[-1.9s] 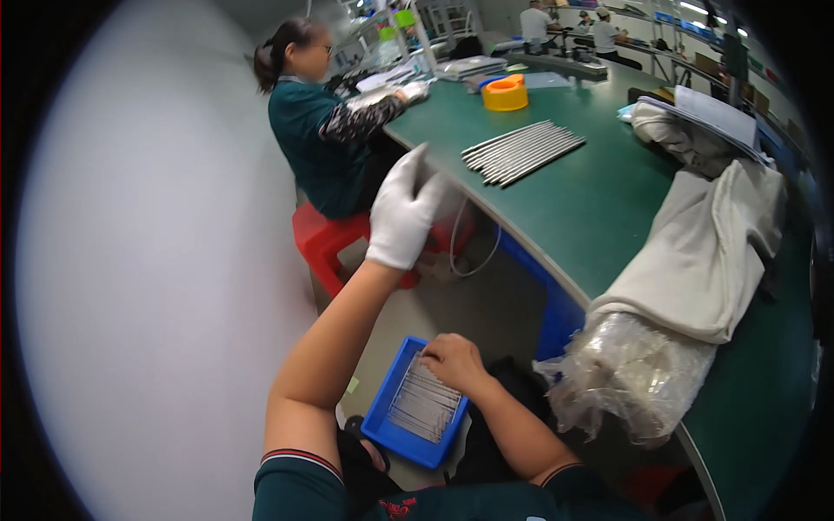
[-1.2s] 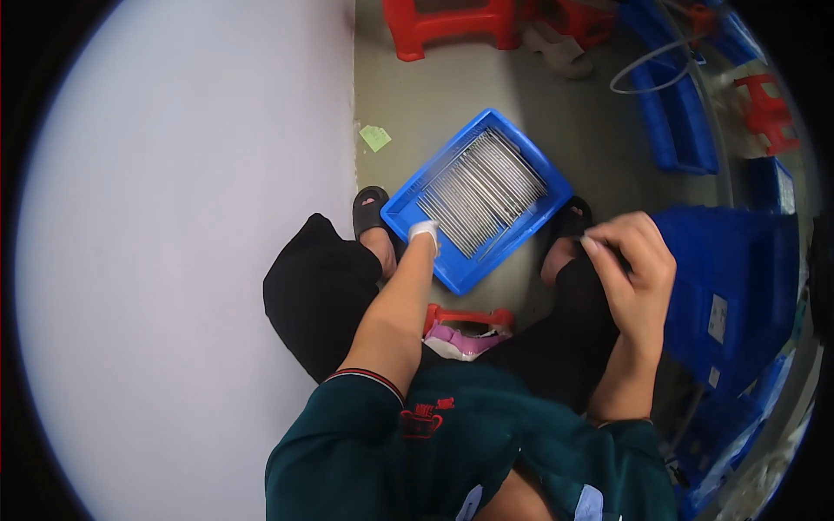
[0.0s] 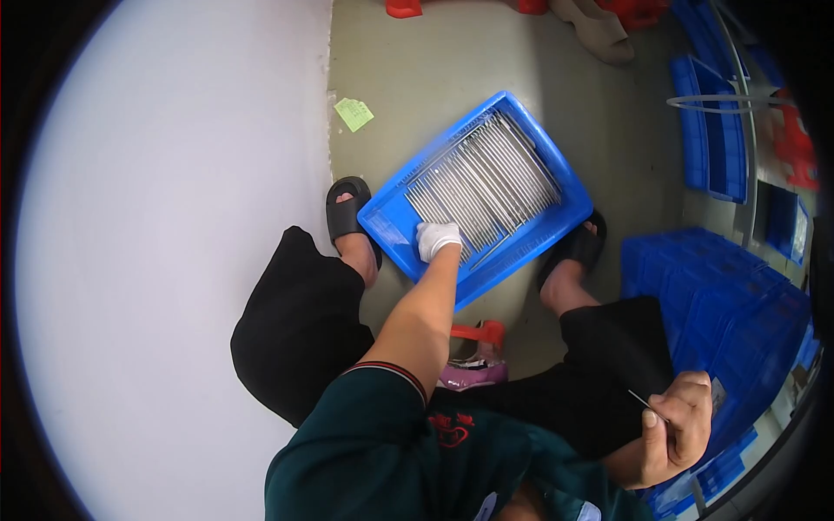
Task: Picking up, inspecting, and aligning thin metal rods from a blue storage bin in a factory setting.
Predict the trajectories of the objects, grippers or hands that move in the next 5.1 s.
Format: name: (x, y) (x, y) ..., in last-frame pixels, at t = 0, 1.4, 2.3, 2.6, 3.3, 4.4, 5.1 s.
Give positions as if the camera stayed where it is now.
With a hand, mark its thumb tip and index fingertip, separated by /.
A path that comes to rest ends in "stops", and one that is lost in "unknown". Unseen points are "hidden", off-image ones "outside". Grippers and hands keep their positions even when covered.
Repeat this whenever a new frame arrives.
bunch of thin metal rods: hidden (432, 227) (467, 210) (478, 215) (486, 281) hidden (501, 278)
small metal pin tool: (645, 404) (608, 390) (580, 357) (594, 322) (691, 194) (536, 125) (551, 124)
left hand: (452, 224)/(426, 231) (444, 232)/(444, 222) (463, 196)/(478, 187) (475, 197)/(503, 163) (512, 294)/(549, 243) unknown
right hand: (647, 413)/(653, 402) (607, 393)/(619, 389) (597, 362)/(607, 364) (609, 330)/(616, 325) (719, 220)/(703, 187) (541, 127)/(535, 122) (564, 125)/(553, 117)

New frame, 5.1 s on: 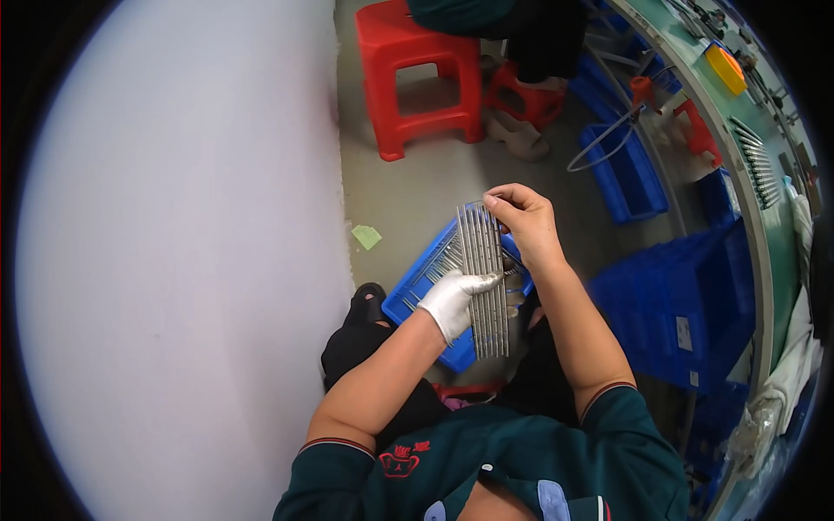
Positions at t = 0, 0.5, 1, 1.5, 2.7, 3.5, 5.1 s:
bunch of thin metal rods: (483, 280) (485, 279) (479, 272) (476, 265) stops
small metal pin tool: (483, 199) (486, 199) (500, 204) (491, 215) (480, 215) (476, 218) (465, 223)
left hand: (495, 274)/(508, 264) (499, 281)/(508, 263) (494, 272)/(502, 257) (492, 269)/(496, 253) (491, 268)/(492, 255) (489, 269)/(494, 255) (490, 265)/(488, 251)
right hand: (488, 197)/(484, 197) (489, 199)/(487, 196) (510, 199)/(508, 198) (501, 213)/(506, 210) (491, 216)/(494, 214) (487, 220)/(490, 215) (478, 224)/(477, 222)

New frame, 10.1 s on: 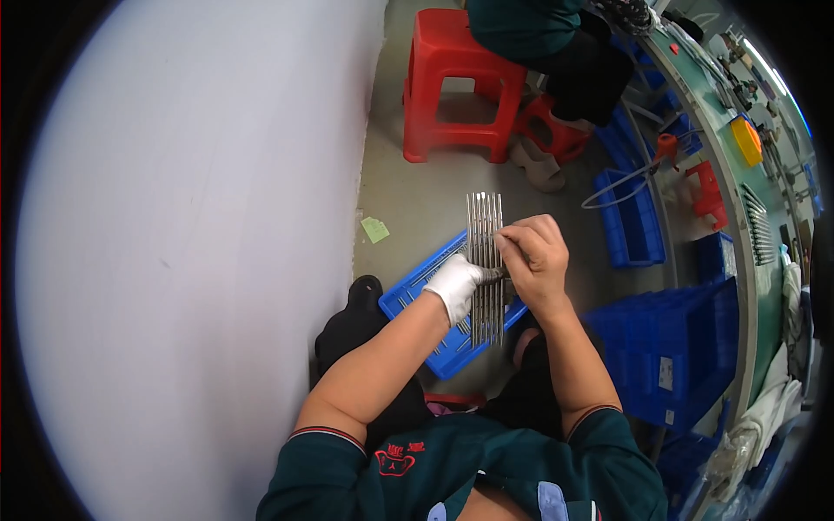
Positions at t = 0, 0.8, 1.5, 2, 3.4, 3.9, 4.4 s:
small metal pin tool: (494, 233) (479, 236) (475, 243) (486, 239) (485, 239) (492, 235) (484, 238)
right hand: (502, 239)/(505, 235) (493, 241)/(494, 235) (486, 250)/(487, 244) (496, 245)/(500, 241) stops

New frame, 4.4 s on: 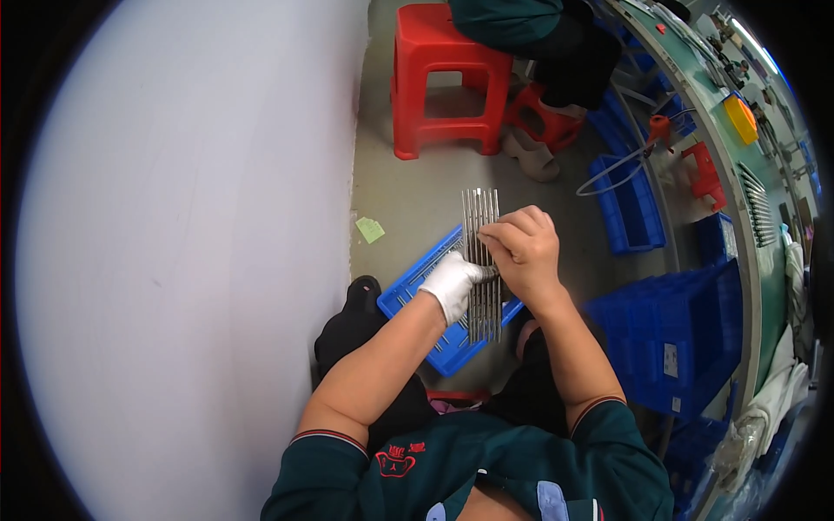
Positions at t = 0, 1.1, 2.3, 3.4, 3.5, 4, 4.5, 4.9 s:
small metal pin tool: (476, 233) (487, 235) (481, 232) (485, 231) (492, 230) (483, 240) (495, 232) (484, 236)
right hand: (491, 235)/(492, 232) (498, 237)/(500, 234) (494, 235)/(495, 230) (500, 236)/(500, 232) (503, 233)/(507, 232) (496, 243)/(497, 240) (506, 234)/(509, 231) (498, 240)/(501, 238)

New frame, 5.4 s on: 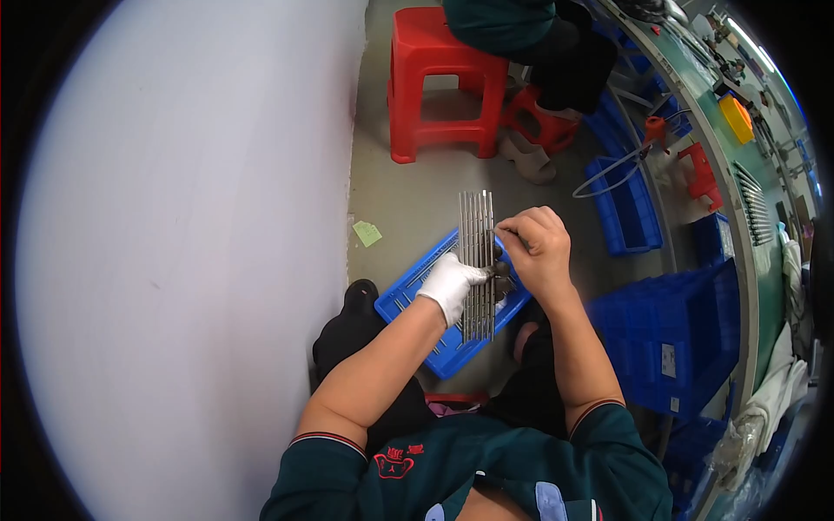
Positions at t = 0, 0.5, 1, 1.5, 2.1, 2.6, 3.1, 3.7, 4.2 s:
bunch of thin metal rods: (477, 266) (477, 265) (477, 266) (476, 265) (471, 262) (471, 260) (462, 251) (449, 253) (450, 257)
small metal pin tool: (491, 229) (491, 229) (484, 231) (492, 231) (491, 231) (491, 234) (489, 231) (466, 241) (461, 249)
left hand: (491, 272)/(497, 253) (490, 272)/(497, 255) (490, 271)/(493, 254) (490, 273)/(495, 257) (485, 266)/(494, 250) (484, 264)/(493, 249) (472, 241)/(481, 229) (442, 222)/(461, 225) (455, 232)/(463, 231)
right hand: (505, 231)/(509, 228) (502, 232)/(506, 230) (499, 234)/(499, 230) (506, 232)/(507, 230) (504, 234)/(507, 233) (503, 236)/(506, 233) (502, 231)/(505, 229) (476, 243)/(478, 237) (472, 252)/(476, 248)

